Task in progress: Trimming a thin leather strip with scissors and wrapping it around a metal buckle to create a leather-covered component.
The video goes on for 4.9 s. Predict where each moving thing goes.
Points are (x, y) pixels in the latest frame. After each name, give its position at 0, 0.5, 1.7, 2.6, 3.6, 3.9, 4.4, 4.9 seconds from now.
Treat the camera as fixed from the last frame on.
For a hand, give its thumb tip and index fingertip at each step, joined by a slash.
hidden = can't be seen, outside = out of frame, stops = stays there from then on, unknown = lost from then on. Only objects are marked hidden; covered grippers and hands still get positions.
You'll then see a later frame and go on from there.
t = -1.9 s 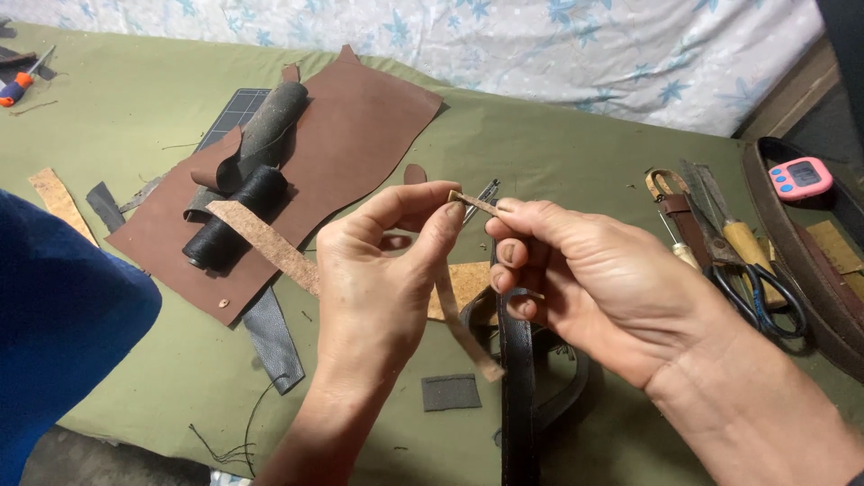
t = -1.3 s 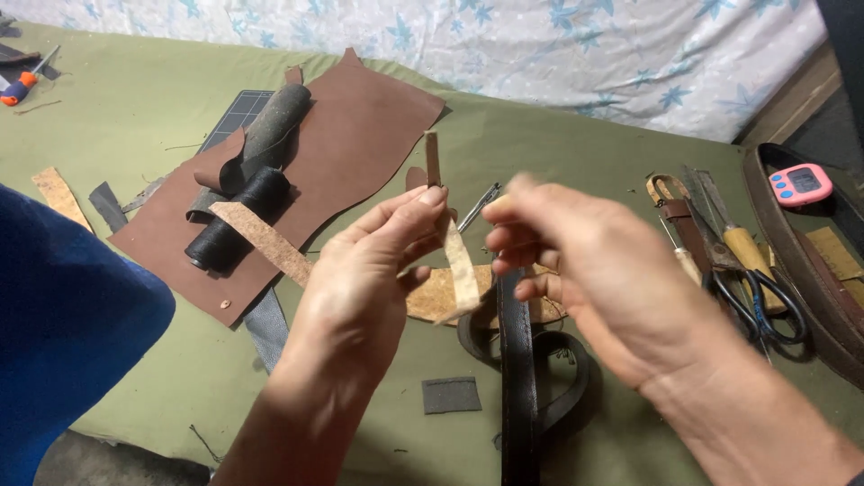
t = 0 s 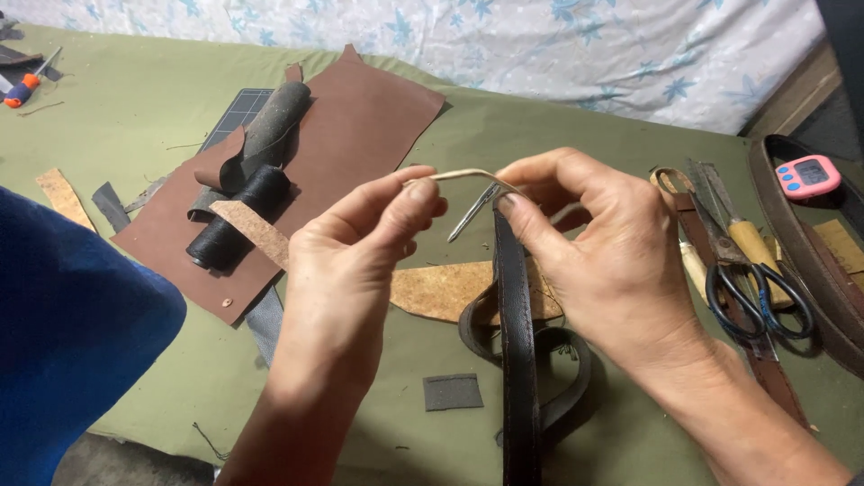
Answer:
thin tan leather strip on buckle frame: (470, 173) (466, 181) (466, 161) (473, 173) (491, 170) (493, 177) (497, 179) (489, 182)
left hand: (432, 189)/(439, 175) (419, 189)/(427, 180) (429, 196)/(449, 195) (439, 212)/(459, 208) (449, 252)/(456, 205) (448, 258)/(460, 215) (446, 244)/(483, 242) (445, 238)/(468, 244)
right hand: (505, 202)/(496, 186) (506, 215)/(503, 206) (501, 185)/(484, 192) (511, 197)/(483, 205) (538, 188)/(505, 191) (541, 189)/(506, 194) (542, 195)/(510, 196) (535, 202)/(498, 200)

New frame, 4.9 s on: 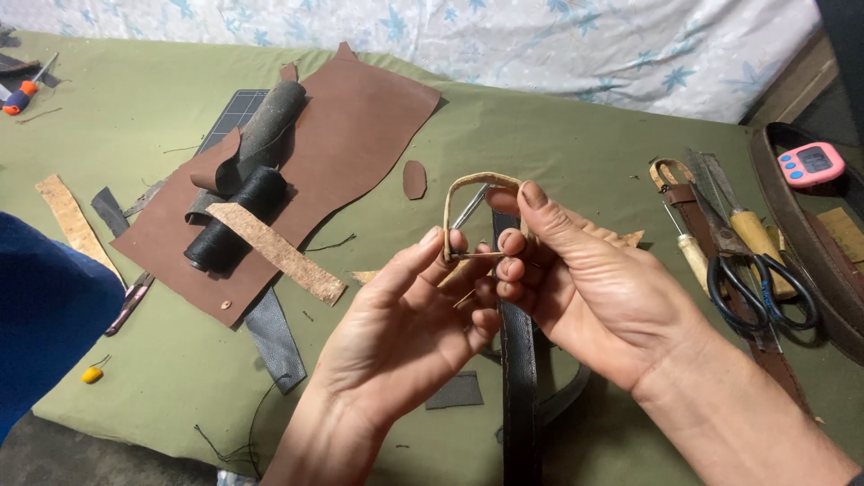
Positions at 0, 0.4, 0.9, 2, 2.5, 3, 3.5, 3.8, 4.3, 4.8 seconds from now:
thin tan leather strip on buckle frame: (481, 178) (481, 180) (502, 172) (489, 164) (482, 175) (465, 185) (465, 195) (471, 199) (536, 179) (545, 183)
left hand: (437, 236)/(460, 242) (432, 232)/(470, 237) (430, 223)/(483, 213) (445, 243)/(482, 219) (479, 250)/(490, 238) (461, 264)/(467, 248) (465, 273)/(477, 260) (472, 279)/(484, 263) (312, 170)/(327, 138) (4, 18)/outside
right hand: (528, 197)/(492, 196) (530, 196)/(496, 198) (547, 193)/(524, 202) (539, 181)/(511, 183) (533, 185)/(499, 194) (510, 231)/(481, 213) (503, 242)/(478, 225) (510, 248)/(484, 225) (573, 211)/(546, 197) (580, 207)/(554, 196)

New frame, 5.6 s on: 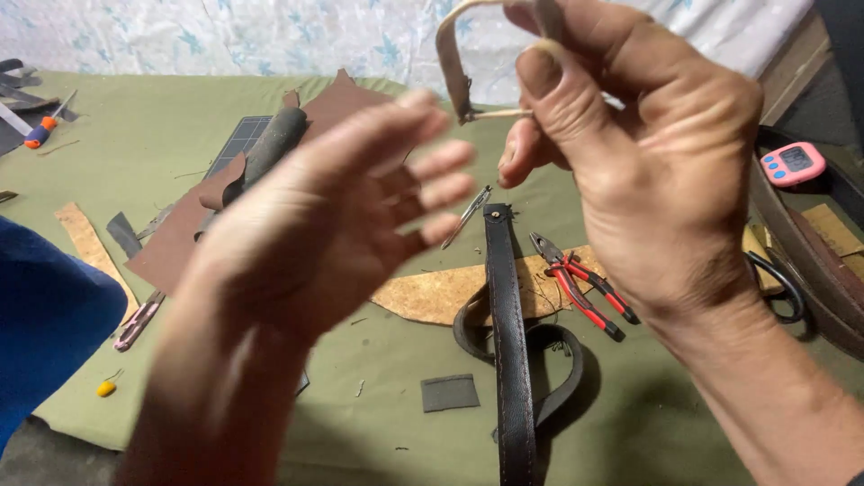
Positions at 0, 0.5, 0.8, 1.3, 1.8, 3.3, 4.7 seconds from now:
thin tan leather strip on buckle frame: (459, 20) (447, 94) (451, 145) (470, 257) (442, 230) (438, 216) (388, 173)
awl with pale wooden handle: (674, 253) (674, 253) (674, 253) (674, 253) (674, 253) (676, 248) (506, 307)
left hand: (421, 110)/(427, 117) (462, 179)/(456, 173) (455, 223)/(449, 216) (462, 310)/(453, 307) (446, 289)/(433, 277) (446, 271)/(435, 257) (424, 232)/(412, 205)
right hand: (525, 57)/outside (482, 138)/(490, 88) (474, 185)/(477, 145) (567, 165)/(553, 173) (583, 275)/(603, 267) (672, 254)/(702, 249) (485, 253)/(442, 234)

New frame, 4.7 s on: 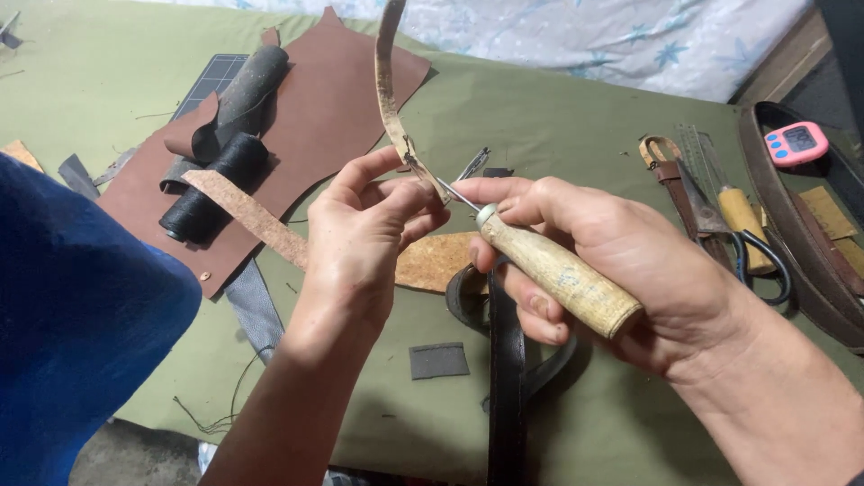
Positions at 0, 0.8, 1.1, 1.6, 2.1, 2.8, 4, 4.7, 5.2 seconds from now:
thin tan leather strip on buckle frame: (390, 115) (395, 189) (397, 190) (396, 195) (406, 181) (450, 128) (470, 123) (489, 82) (466, 106)
awl with pale wooden handle: (547, 265) (533, 285) (535, 293) (535, 298) (684, 220) (661, 238) stops
black stitched leather belt: (506, 344) (513, 321) stops
left hand: (429, 185)/(414, 156) (422, 242)/(407, 222) (424, 246)/(411, 227) (423, 251)/(410, 231) (426, 238)/(413, 223) (461, 206)/(444, 178) (415, 183)/(427, 155) (429, 130)/(454, 126) (418, 168)/(433, 155)
right hand: (504, 208)/(450, 188) (499, 312)/(525, 267) (505, 314)/(529, 267) (507, 309)/(531, 268) (646, 226)/(670, 199) outside/(591, 19) (526, 151)/(515, 125) (544, 103)/(538, 85) (507, 129)/(502, 112)

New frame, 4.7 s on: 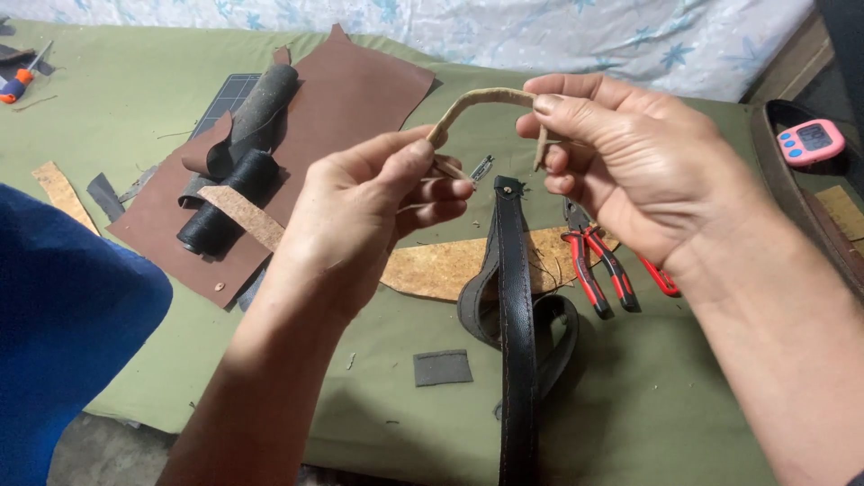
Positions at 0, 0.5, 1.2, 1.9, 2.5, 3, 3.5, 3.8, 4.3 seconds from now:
thin tan leather strip on buckle frame: (482, 96) (461, 119) (458, 141) (462, 146) (470, 150) (472, 155) (473, 164) (471, 163) (471, 179)
left hand: (424, 144)/(450, 139) (416, 180)/(433, 166) (426, 203)/(433, 186) (436, 215)/(437, 195) (445, 220)/(445, 204) (448, 225)/(447, 207) (450, 232)/(450, 214) (448, 232)/(447, 216) (451, 227)/(454, 236)
right hand: (537, 113)/(531, 96) (502, 140)/(498, 123) (492, 173)/(491, 162) (494, 174)/(496, 182) (505, 169)/(499, 178) (507, 174)/(499, 183) (508, 184)/(498, 192) (506, 184)/(498, 192) (505, 196)/(496, 202)

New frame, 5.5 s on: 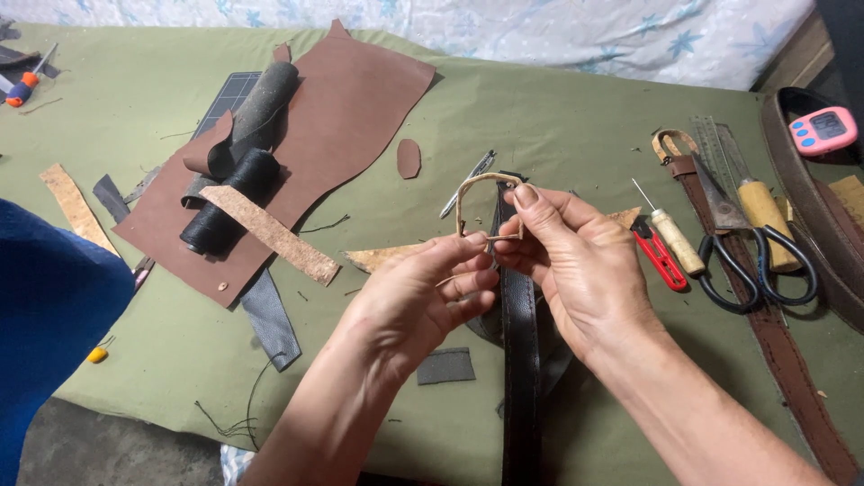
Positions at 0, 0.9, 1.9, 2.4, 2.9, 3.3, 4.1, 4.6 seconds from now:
thin tan leather strip on buckle frame: (486, 177) (469, 173) (476, 208) (530, 193) (526, 179) (480, 150) (402, 156) (403, 156)
left hand: (483, 236)/(485, 240) (476, 241)/(474, 235) (480, 266)/(477, 269) (524, 244)/(522, 245) (506, 227)/(513, 224) (475, 228)/(489, 212) (437, 225)/(448, 210) (444, 232)/(451, 213)
right hand: (523, 195)/(513, 198) (509, 197)/(501, 187) (513, 219)/(494, 227) (559, 204)/(541, 213) (560, 189)/(540, 201) (520, 147)/(519, 153) (480, 205)/(479, 184) (462, 222)/(453, 218)

